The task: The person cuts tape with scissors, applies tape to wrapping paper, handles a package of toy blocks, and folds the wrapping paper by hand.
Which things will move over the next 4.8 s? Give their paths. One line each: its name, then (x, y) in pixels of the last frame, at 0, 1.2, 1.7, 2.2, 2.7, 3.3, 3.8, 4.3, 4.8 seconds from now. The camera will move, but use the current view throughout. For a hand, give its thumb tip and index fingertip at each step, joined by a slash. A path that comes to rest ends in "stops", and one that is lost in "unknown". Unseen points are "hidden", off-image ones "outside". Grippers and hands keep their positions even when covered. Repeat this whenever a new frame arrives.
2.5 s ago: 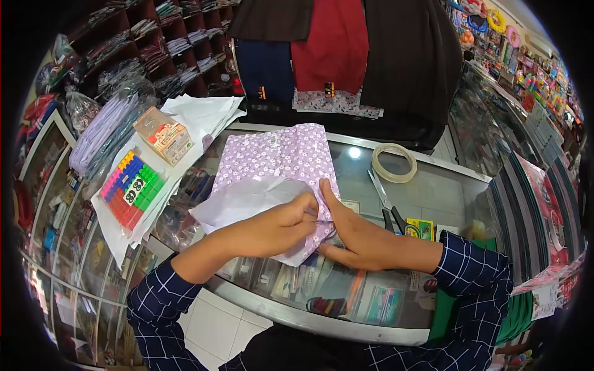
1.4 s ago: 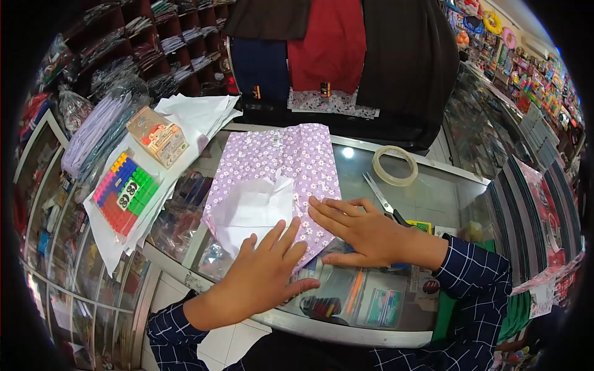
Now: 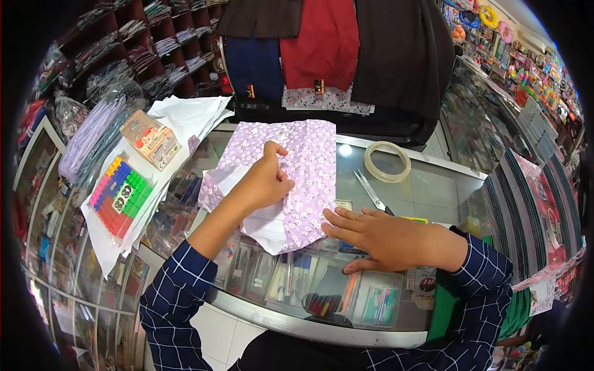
purple floral wrapping paper: (277, 181) (278, 172) (277, 172) (274, 176) (273, 177) (274, 179) (277, 182) (264, 186) (253, 188)
left hand: (291, 184)/(283, 156) (300, 259)/(307, 224) (297, 263)/(296, 218) (299, 259)/(297, 220) (298, 255)/(297, 220) (281, 243)/(297, 221) (274, 240)/(295, 224) (278, 248)/(296, 222) (214, 250)/(197, 206)
right hand: (346, 272)/(327, 225) (326, 253)/(317, 216) (320, 259)/(319, 215) (300, 196)/(295, 190) (303, 198)/(290, 185) (296, 294)/(308, 236) (282, 300)/(269, 260) (318, 261)/(325, 217) (309, 239)/(300, 221)

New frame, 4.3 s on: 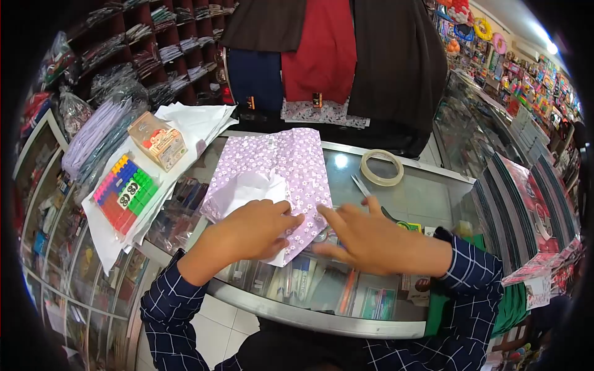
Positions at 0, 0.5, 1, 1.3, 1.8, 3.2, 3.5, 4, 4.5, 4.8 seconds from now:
purple floral wrapping paper: (271, 185) (261, 186) (258, 188) (255, 185) (251, 186) (252, 187) (252, 187) (257, 185) stops
left hand: (282, 243)/(299, 219) (222, 243)/(207, 201) (235, 274)/(225, 214) (217, 254)/(211, 205) (215, 245)/(215, 232) (210, 260)/(219, 242) (209, 260)/(220, 243) (230, 274)/(235, 235) (238, 284)/(248, 239) (239, 283)/(247, 239)
right hand: (321, 251)/(326, 213) (312, 234)/(303, 218) (260, 233)/(240, 212) (250, 227)/(238, 217) (259, 228)/(240, 219) (263, 239)/(239, 231) (263, 240)/(239, 233) (288, 243)/(259, 237) (261, 257)/(261, 229) (272, 278)/(260, 257)

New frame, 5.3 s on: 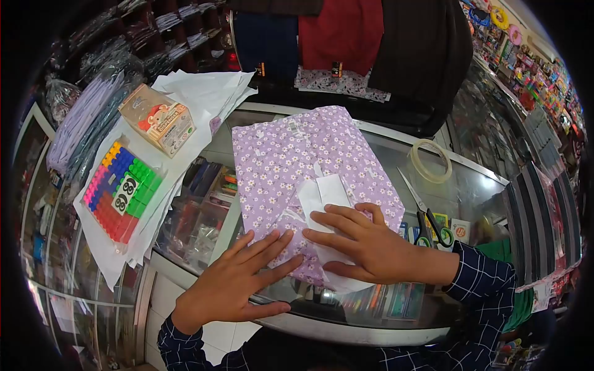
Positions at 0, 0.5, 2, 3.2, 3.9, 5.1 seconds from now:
purple floral wrapping paper: (314, 186) (314, 186) (312, 193) (322, 200) (330, 213) (317, 193)
left hand: (289, 311)/(300, 259) (276, 299)/(281, 268) (286, 303)/(281, 256) (285, 307)/(295, 264) (294, 298)/(291, 278) (301, 276)/(306, 256)
right hand: (328, 267)/(308, 235) (328, 270)/(311, 241) (305, 238)/(290, 209) (329, 337)/(305, 302) (388, 285)/(381, 268) (378, 268)/(360, 250)

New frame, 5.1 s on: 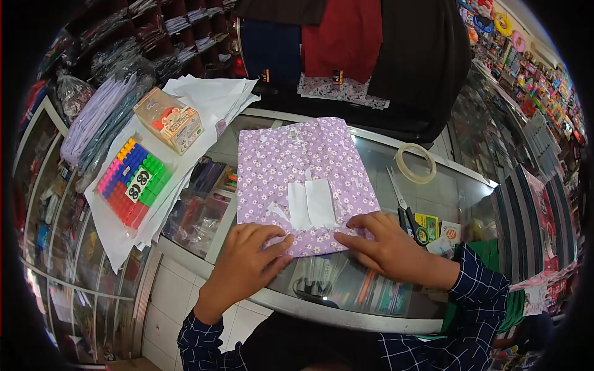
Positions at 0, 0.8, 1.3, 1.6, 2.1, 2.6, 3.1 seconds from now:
purple floral wrapping paper: (303, 186) (294, 198) (295, 199) (294, 199) (293, 199) (293, 200) (284, 187)
left hand: (286, 258)/(291, 240) (289, 276)/(280, 266) (294, 292)/(287, 278) (293, 283)/(290, 273) (284, 271)/(283, 252) (285, 271)/(286, 257) (192, 217)/(188, 200)
right hand: (355, 255)/(339, 237) (351, 256)/(354, 245) (358, 274)/(357, 264) (354, 265)/(352, 255) (348, 246)/(352, 238) (358, 252)/(341, 245) (323, 284)/(305, 241)

